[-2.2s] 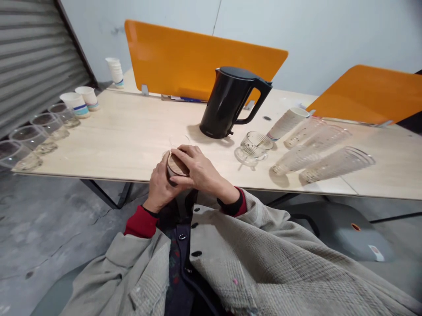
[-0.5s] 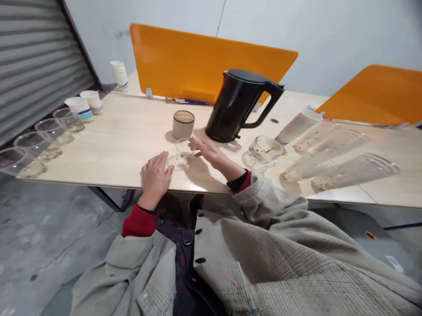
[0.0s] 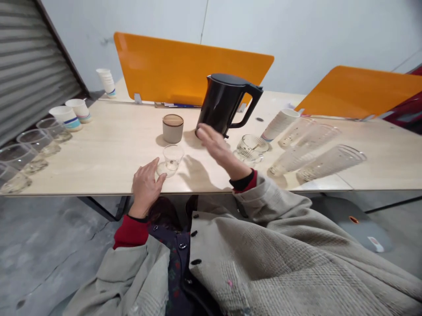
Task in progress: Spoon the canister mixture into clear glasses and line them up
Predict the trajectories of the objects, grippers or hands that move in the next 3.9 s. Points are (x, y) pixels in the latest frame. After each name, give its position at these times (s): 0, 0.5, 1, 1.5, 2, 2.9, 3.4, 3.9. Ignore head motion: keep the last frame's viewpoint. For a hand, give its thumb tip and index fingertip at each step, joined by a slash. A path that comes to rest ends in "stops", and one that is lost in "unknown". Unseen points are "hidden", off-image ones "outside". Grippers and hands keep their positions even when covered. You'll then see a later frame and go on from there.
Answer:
black electric kettle: (221, 104) (219, 108) (218, 119) (233, 148) (233, 160) (227, 164) (222, 160) (220, 159)
left hand: (164, 172)/(159, 159) (165, 172)/(158, 158) (163, 171)/(158, 160) (210, 182)/(195, 156) (232, 186)/(214, 167) (234, 192)/(218, 171) (230, 189)/(215, 168) (227, 188)/(214, 167)
right hand: (197, 128)/(196, 124) (250, 81)/(245, 89) (239, 97)/(243, 114) (278, 124)/(284, 144) (268, 109)/(285, 126) (225, 109)/(249, 112) (217, 108)/(235, 112) (215, 107)/(231, 112)

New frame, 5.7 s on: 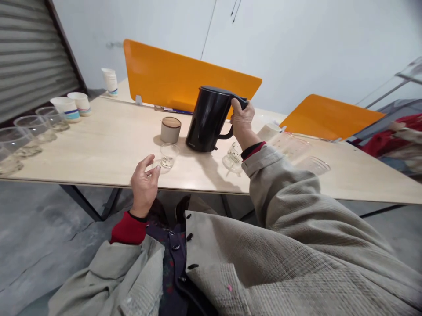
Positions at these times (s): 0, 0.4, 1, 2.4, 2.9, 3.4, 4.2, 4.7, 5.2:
left hand: (161, 165)/(154, 156) (158, 165)/(153, 156) (157, 163)/(153, 156) (154, 152)/(149, 142) (161, 129)/(161, 128) unknown

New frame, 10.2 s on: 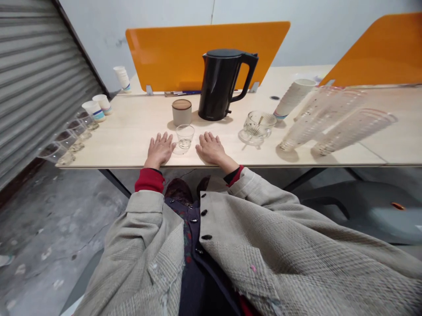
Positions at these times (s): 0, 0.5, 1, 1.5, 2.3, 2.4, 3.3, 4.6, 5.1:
right hand: (198, 145)/(201, 136) (198, 145)/(201, 136) (198, 145)/(201, 136) (197, 145)/(201, 136) (197, 145)/(200, 136) (197, 145)/(200, 136) (197, 145)/(199, 136) (191, 146)/(196, 137) (266, 109)/(274, 98)

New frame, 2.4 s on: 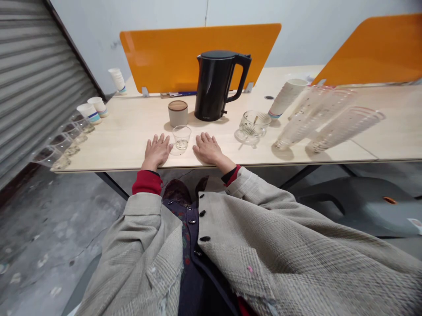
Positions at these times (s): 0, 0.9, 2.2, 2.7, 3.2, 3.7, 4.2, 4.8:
small gold spoon: (255, 121) (255, 121) (255, 121) (255, 121) (251, 121) (248, 121) (270, 103) (198, 122)
right hand: (194, 146)/(197, 137) (194, 146)/(196, 137) (188, 147)/(193, 138) (261, 110)/(268, 98) unknown

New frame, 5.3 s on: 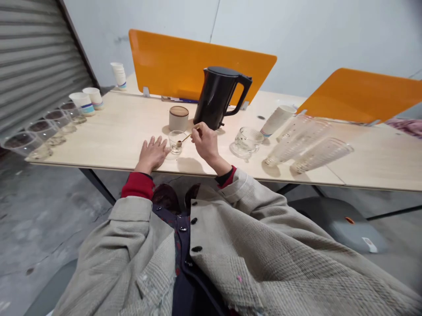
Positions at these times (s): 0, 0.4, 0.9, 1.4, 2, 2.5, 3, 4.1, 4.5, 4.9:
small gold spoon: (187, 138) (185, 140) (232, 116) (253, 140) hidden hidden hidden hidden hidden hidden
right hand: (191, 129)/(192, 133) (191, 130)/(192, 134) (253, 111)/(245, 112) (269, 125)/(262, 131) (218, 142)/(219, 136) (187, 151)/(192, 143) stops

